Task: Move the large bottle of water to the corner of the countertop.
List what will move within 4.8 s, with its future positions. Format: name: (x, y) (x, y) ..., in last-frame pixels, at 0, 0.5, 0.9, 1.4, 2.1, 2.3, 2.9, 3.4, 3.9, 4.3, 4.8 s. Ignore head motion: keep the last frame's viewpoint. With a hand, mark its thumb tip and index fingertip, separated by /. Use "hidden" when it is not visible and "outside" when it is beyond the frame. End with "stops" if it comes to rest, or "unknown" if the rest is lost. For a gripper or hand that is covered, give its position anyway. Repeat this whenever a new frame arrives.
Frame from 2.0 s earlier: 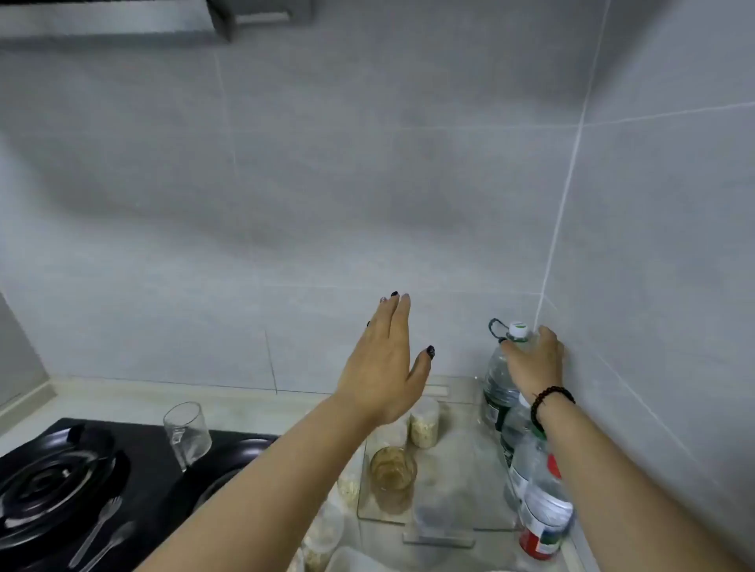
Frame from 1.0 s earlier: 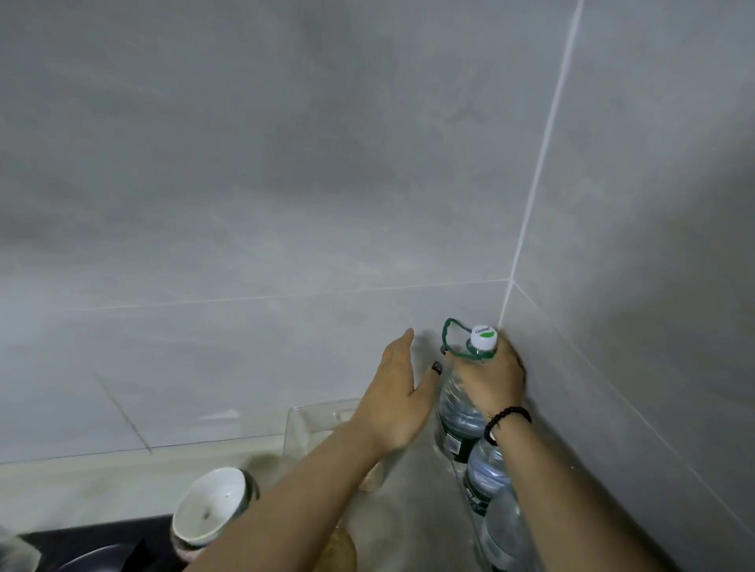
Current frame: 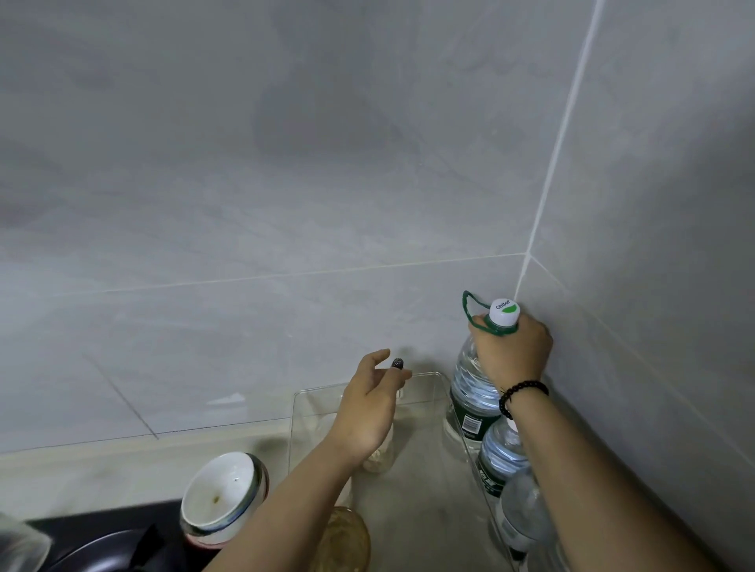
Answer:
large water bottle with green label and handle: (478, 383) (513, 328) (522, 364) outside hidden hidden hidden hidden hidden hidden hidden
left hand: (398, 364)/(393, 349) (420, 363)/(411, 341) (383, 401)/(379, 372) outside unknown
right hand: (479, 319)/(496, 338) (517, 234)/(547, 263) (507, 167)/(535, 185) unknown

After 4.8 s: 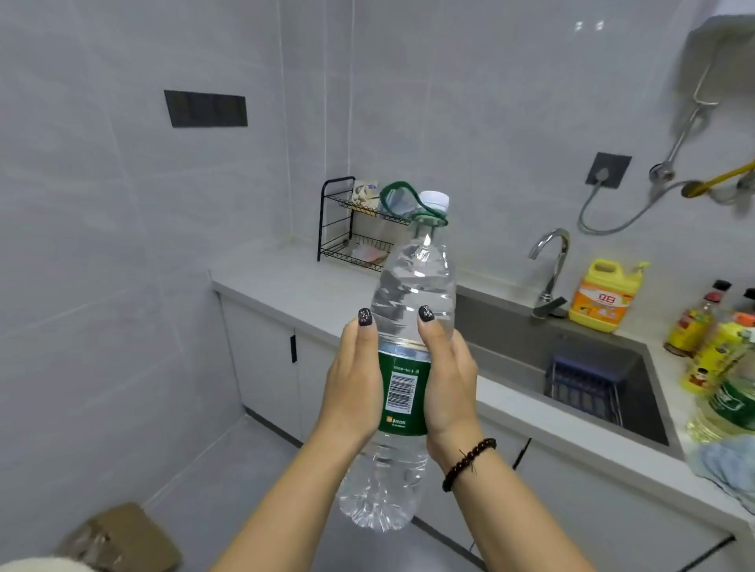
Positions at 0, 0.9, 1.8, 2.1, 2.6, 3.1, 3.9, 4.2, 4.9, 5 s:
large water bottle with green label and handle: (407, 354) (312, 249) (254, 236) (257, 234) (267, 230) (273, 221) (284, 218) (287, 215) stops
left hand: (364, 311)/(396, 326) (294, 222)/(308, 231) (239, 201)/(247, 219) (248, 202)/(254, 220) (260, 211)/(262, 208) (273, 209)/(271, 192) (281, 205)/(280, 188) (284, 203)/(283, 185) stops
right hand: (410, 319)/(408, 331) (314, 214)/(312, 228) (248, 212)/(253, 217) (248, 219)/(258, 218) (258, 225)/(269, 213) (266, 219)/(272, 200) (277, 215)/(284, 202) (279, 214)/(288, 201) stops

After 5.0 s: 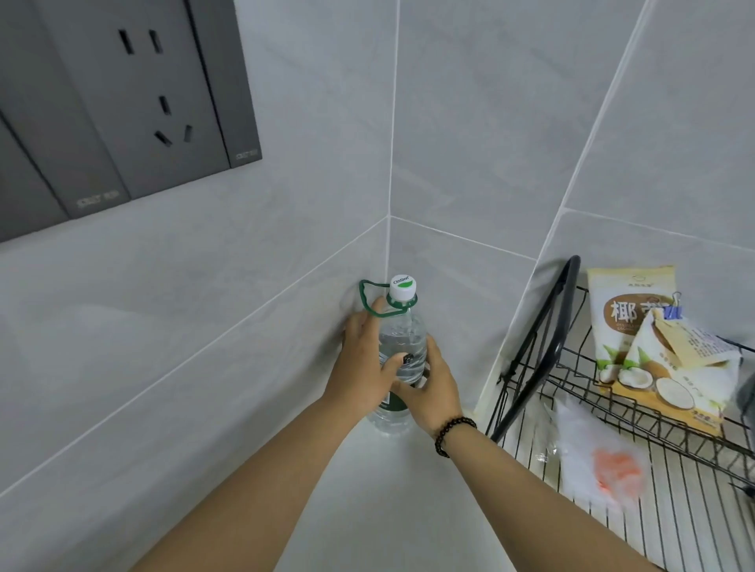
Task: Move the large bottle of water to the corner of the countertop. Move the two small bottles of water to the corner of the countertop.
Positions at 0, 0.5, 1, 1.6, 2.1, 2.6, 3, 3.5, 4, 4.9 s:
left hand: (399, 353)/(388, 293) (390, 375)/(397, 356) outside unknown
right hand: (385, 383)/(403, 338) (427, 390)/(427, 377) outside unknown

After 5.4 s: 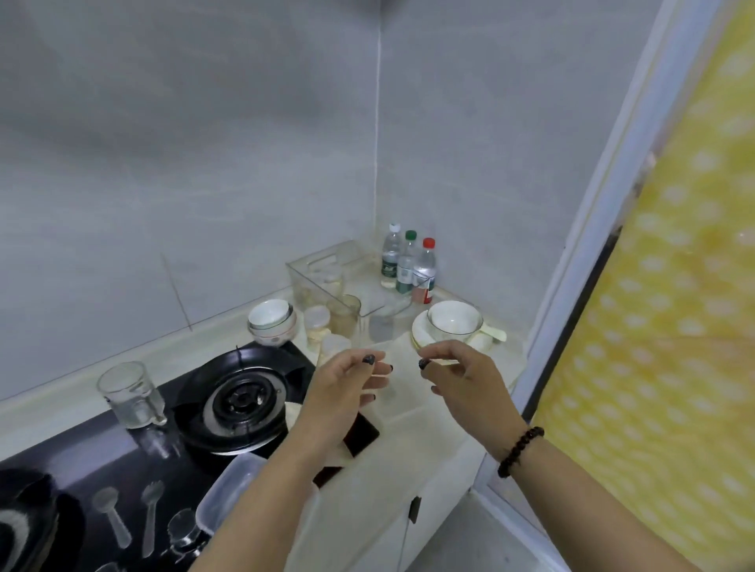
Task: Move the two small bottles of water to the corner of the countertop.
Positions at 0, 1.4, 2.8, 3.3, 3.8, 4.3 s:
small water bottle with red cap and label: (425, 272) (425, 272) (434, 211) (421, 234) (408, 253) (381, 257)
left hand: (365, 361)/(384, 358) (415, 243)/(424, 240) (400, 221)/(402, 216) (428, 202)/(424, 227) (401, 219)/(423, 233) (373, 219)/(395, 237)
right hand: (424, 363)/(417, 356) (460, 233)/(456, 229) (437, 175)/(432, 161) (421, 179)/(417, 163) (418, 177)/(415, 178) (408, 240)/(412, 237)

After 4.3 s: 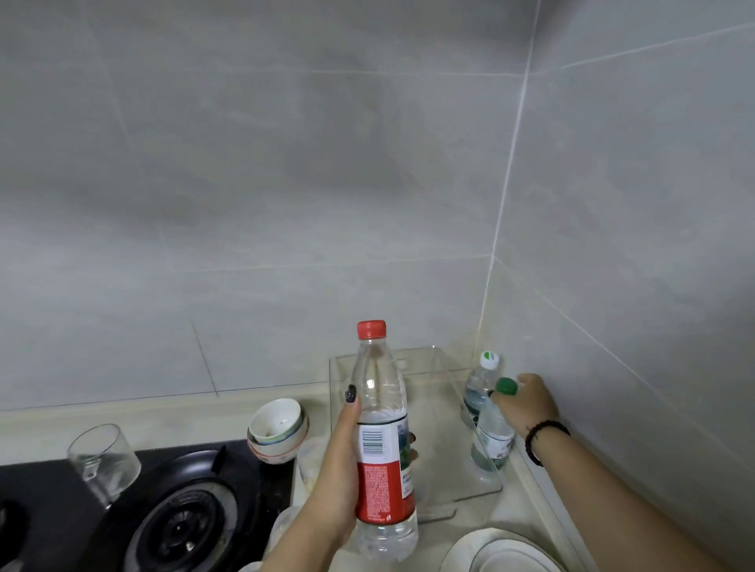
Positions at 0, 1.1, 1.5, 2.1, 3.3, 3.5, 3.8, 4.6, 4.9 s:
small water bottle with red cap and label: (381, 443) (391, 448) (400, 470) (324, 499) outside hidden hidden hidden hidden
small water bottle with green cap and label: (494, 428) (521, 392) (509, 408) (408, 483) outside outside hidden hidden hidden
left hand: (358, 392)/(408, 425) (364, 399)/(414, 420) (364, 412)/(420, 433) (273, 427)/(357, 455) outside unknown
right hand: (491, 398)/(505, 393) (519, 339)/(527, 339) (519, 305)/(521, 314) (418, 314)/(425, 309) outside outside unknown

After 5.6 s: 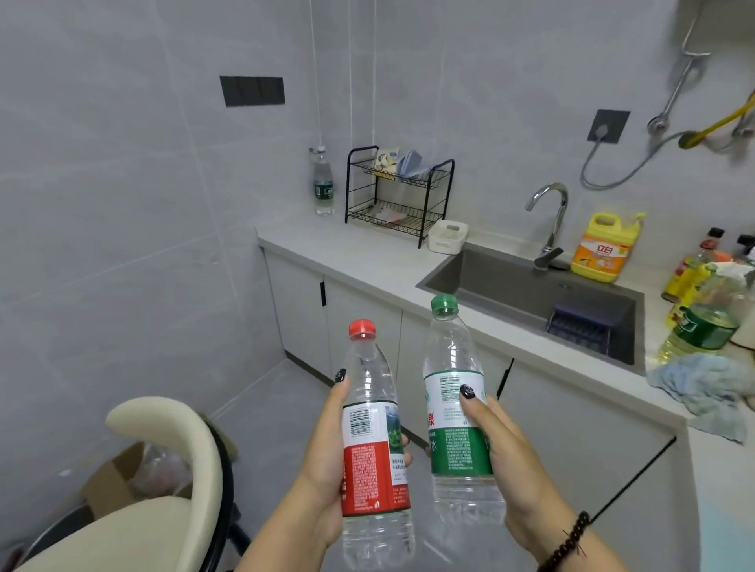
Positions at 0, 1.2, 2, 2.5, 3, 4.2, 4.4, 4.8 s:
small water bottle with red cap and label: (373, 446) (301, 223) (316, 186) (327, 188) (338, 192) stops
small water bottle with green cap and label: (457, 413) (335, 226) (340, 188) (334, 182) (347, 189) (344, 198) (342, 190) (342, 190)
left hand: (356, 376)/(400, 425) (297, 204)/(314, 221) (319, 175)/(324, 188) (334, 186)/(330, 189) (343, 197)/(338, 195) (335, 196)/(336, 192) (337, 189)/(339, 184) (351, 188)/(354, 184)
right hand: (462, 398)/(443, 393) (333, 218)/(332, 223) (339, 185)/(338, 185) (331, 180)/(336, 184) (337, 192)/(349, 193) (342, 203)/(351, 195) (346, 190)/(352, 185) (364, 190)/(363, 187)

